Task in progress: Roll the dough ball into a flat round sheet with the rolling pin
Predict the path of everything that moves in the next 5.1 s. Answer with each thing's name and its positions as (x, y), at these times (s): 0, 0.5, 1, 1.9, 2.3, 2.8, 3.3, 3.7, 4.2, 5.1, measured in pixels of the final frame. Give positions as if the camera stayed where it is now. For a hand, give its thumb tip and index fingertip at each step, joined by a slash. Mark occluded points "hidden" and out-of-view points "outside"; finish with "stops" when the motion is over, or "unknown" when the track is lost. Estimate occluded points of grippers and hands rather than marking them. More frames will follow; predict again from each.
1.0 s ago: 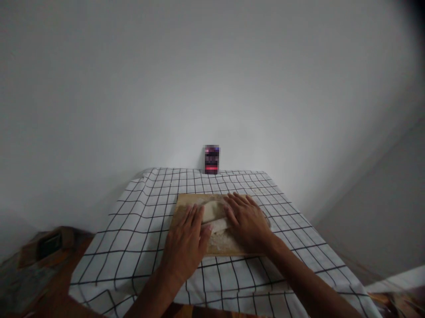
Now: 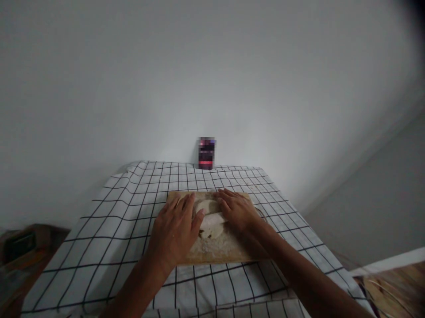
wooden rolling pin: (212, 220) (212, 220) (212, 226) (206, 209) (206, 207) (204, 208) (204, 204) (206, 206) (206, 206) (212, 213)
left hand: (202, 209)/(196, 195) (202, 211)/(197, 197) (203, 221)/(197, 205) (194, 190)/(189, 189) (197, 191)/(192, 191) (196, 193)/(192, 193) (194, 183)/(187, 184) (196, 185)/(189, 185) (194, 185)/(188, 187) (205, 201)/(200, 195)
right hand: (219, 197)/(213, 194) (219, 197)/(214, 198) (224, 209)/(221, 206) unknown

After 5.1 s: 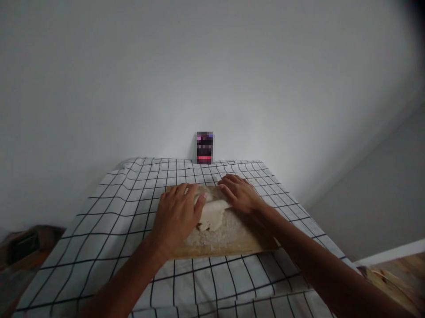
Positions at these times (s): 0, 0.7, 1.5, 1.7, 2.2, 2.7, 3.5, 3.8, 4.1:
wooden rolling pin: (211, 208) (210, 209) (209, 202) (209, 204) (206, 199) (208, 202) (210, 220) (208, 208) (207, 205)
left hand: (202, 195)/(198, 190) (198, 195)/(195, 192) (194, 186)/(191, 186) (195, 188)/(193, 182) (194, 187)/(191, 184) (194, 186)/(193, 183) (199, 223)/(197, 204) (193, 190)/(194, 183) (193, 187)/(194, 180)
right hand: (220, 186)/(217, 189) (224, 193)/(219, 191) (217, 183)/(216, 189) (222, 188)/(219, 189) (214, 179)/(213, 184) (219, 185)/(218, 188) (227, 211)/(222, 202) (222, 191)/(222, 197) (223, 188)/(222, 193)

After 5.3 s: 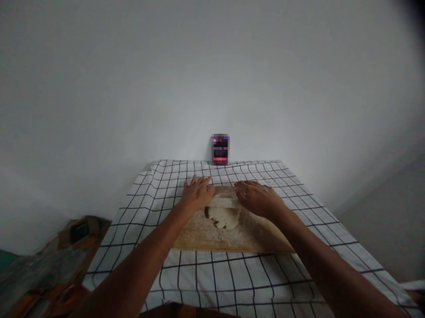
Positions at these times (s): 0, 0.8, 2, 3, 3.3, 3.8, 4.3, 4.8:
wooden rolling pin: (224, 202) (229, 202) (227, 217) (247, 193) (250, 192) stops
right hand: (238, 189)/(235, 188) (246, 201)/(241, 204) (241, 227)/(240, 214) (264, 215)/(260, 210) stops

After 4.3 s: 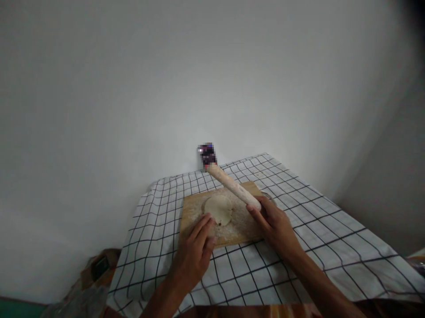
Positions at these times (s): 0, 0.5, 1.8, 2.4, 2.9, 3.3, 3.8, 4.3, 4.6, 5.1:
wooden rolling pin: (234, 187) (233, 188) (237, 186) (235, 186) (236, 186) (236, 186) (234, 188) (218, 219) (224, 220) (222, 210)
pale dough: (218, 209) (217, 209) (217, 209) (217, 209) (217, 210) (216, 210) (217, 210) (210, 216) stops
left hand: (212, 236)/(215, 219) (218, 232)/(220, 220) (211, 224)/(223, 220) (218, 223)/(220, 217) (218, 221)/(222, 221) (217, 222)/(220, 225) (218, 220)/(222, 221) (193, 203)/(200, 197) (211, 205)/(214, 198) (209, 188)/(211, 194)
right hand: (249, 206)/(248, 204) (248, 206)/(247, 204) (250, 205)/(248, 206) (248, 206)/(247, 206) (248, 206)/(248, 207) (248, 206)/(248, 206) (248, 207)/(247, 206) (232, 222)/(241, 222) (228, 223)/(238, 215) (229, 193)/(232, 195)

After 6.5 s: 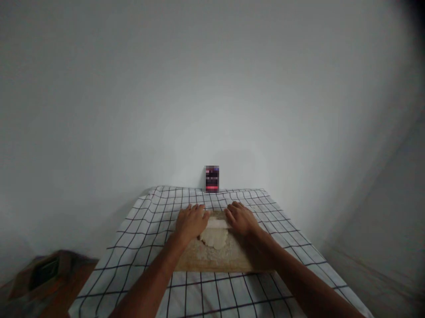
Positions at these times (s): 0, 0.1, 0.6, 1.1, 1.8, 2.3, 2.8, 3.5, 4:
wooden rolling pin: (217, 224) (217, 222) (216, 222) (218, 224) (222, 235) (217, 220) (217, 225) (216, 225) (216, 220)
left hand: (207, 214)/(205, 212) (208, 210)/(204, 214) (205, 212)/(203, 217) (206, 213)/(204, 218) (211, 226)/(212, 221) (208, 202)/(206, 205) (209, 209)/(208, 209) (211, 211)/(209, 211) (208, 208)/(205, 214)
right hand: (226, 210)/(228, 217) (225, 205)/(227, 212) (223, 206)/(225, 213) (225, 207)/(227, 215) (234, 225)/(227, 225) (222, 203)/(224, 209) (227, 219)/(225, 220) unknown

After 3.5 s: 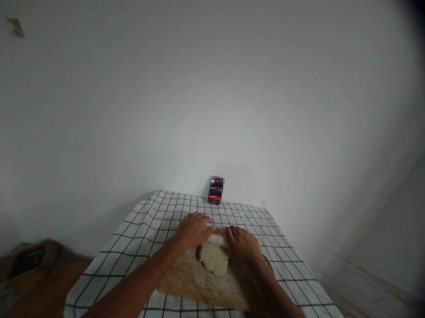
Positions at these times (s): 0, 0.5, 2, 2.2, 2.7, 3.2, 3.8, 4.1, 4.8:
left hand: (212, 224)/(211, 223) (210, 219)/(206, 225) (207, 223)/(209, 221) (206, 223)/(208, 218) (207, 223)/(208, 220) (207, 225)/(206, 229) (210, 227)/(210, 224) (209, 232)/(211, 226) (213, 228)/(211, 229)

